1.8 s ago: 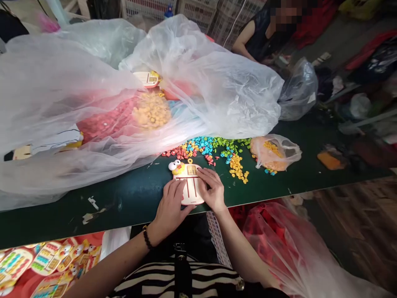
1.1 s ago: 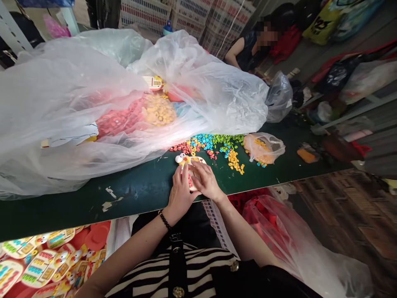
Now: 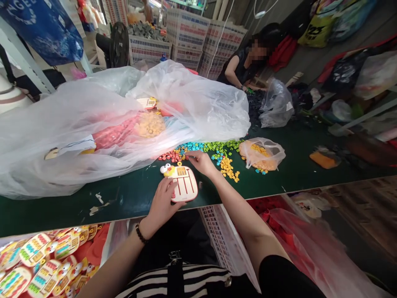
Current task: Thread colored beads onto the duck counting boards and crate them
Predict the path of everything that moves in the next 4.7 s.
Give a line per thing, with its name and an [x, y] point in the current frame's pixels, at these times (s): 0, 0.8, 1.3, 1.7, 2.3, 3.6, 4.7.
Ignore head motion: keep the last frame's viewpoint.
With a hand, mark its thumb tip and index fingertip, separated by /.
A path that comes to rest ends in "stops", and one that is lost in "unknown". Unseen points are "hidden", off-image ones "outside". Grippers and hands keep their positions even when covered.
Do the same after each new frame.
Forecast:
right hand: [188, 157]/[182, 155] [164, 148]/[164, 147] [190, 143]/[186, 140] [193, 167]/[187, 165] [188, 183]/[188, 171] [186, 167]/[183, 163] [188, 166]/[182, 164]

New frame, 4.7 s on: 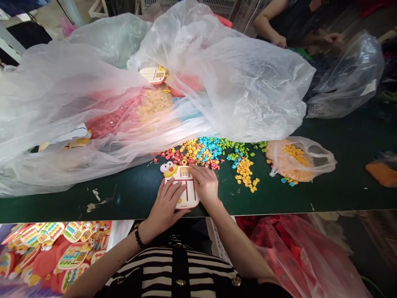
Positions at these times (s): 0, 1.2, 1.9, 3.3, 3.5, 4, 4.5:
left hand: [187, 207]/[186, 186] [189, 208]/[178, 178] [188, 208]/[181, 180] [186, 206]/[183, 181] [190, 209]/[189, 183] [194, 210]/[191, 185] [194, 207]/[188, 183]
right hand: [194, 172]/[188, 168] [184, 181]/[180, 185] [195, 172]/[191, 168] [195, 185]/[188, 177] [221, 161]/[217, 158] [214, 156]/[211, 154] [194, 186]/[190, 175]

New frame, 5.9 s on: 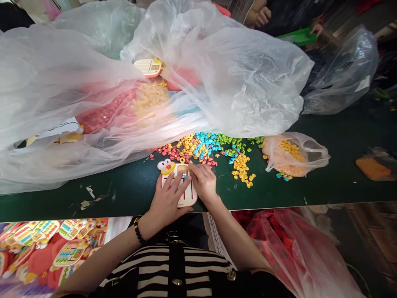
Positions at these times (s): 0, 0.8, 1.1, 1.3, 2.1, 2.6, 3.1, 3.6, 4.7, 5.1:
left hand: [191, 207]/[189, 177] [190, 204]/[187, 184] [190, 203]/[186, 184] [190, 204]/[187, 185] [189, 205]/[188, 176] [189, 204]/[188, 179] [189, 205]/[189, 180] [190, 204]/[183, 175] [189, 206]/[187, 184] [188, 206]/[187, 183]
right hand: [191, 169]/[184, 166] [189, 179]/[184, 173] [199, 156]/[196, 155] [193, 152]/[190, 151] [193, 167]/[188, 164] [186, 162]/[179, 157] [193, 155]/[187, 152] [189, 177]/[183, 166] [200, 158]/[198, 158] [194, 166]/[190, 163]

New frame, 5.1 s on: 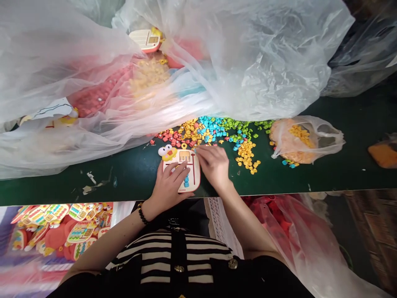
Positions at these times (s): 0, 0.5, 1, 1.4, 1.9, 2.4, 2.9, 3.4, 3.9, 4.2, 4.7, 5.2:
right hand: [198, 152]/[193, 149] [192, 165]/[185, 163] [221, 157]/[222, 151] [215, 141]/[213, 136] [229, 131]/[223, 127] [237, 131]/[236, 127] [245, 147]/[247, 139] [286, 161]/[288, 159] [285, 152]/[283, 147] [258, 131]/[256, 129] [195, 153]/[189, 149] [204, 159]/[198, 157]

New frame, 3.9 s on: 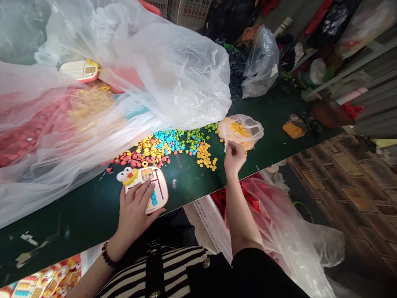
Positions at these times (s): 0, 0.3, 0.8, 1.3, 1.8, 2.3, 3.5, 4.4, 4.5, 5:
green bead: hidden hidden hidden [159, 184] [162, 196] stops
right hand: [227, 145]/[225, 142] [205, 133]/[203, 132] [154, 167]/[148, 165] [162, 171]/[158, 171] [157, 165]/[153, 162] [154, 174]/[147, 172] [183, 141]/[178, 141] [179, 139]/[175, 139] [170, 148]/[166, 147] [153, 172]/[149, 170]

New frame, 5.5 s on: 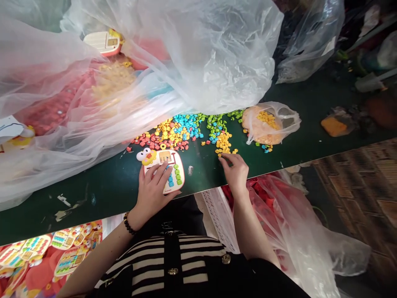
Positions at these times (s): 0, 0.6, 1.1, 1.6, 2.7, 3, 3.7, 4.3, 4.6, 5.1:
duck counting board: hidden hidden hidden hidden hidden hidden hidden [44, 106] [147, 196] [150, 194]
yellow bead: [220, 155] [195, 155] [172, 150] hidden hidden hidden hidden hidden hidden hidden
right hand: [220, 156]/[218, 154] [198, 154]/[196, 153] [175, 150]/[173, 149] [175, 152]/[169, 149] [193, 163]/[187, 159] [193, 171]/[187, 167] [203, 170]/[194, 165] [198, 166]/[191, 164] [168, 158]/[160, 159] [135, 151]/[134, 151]

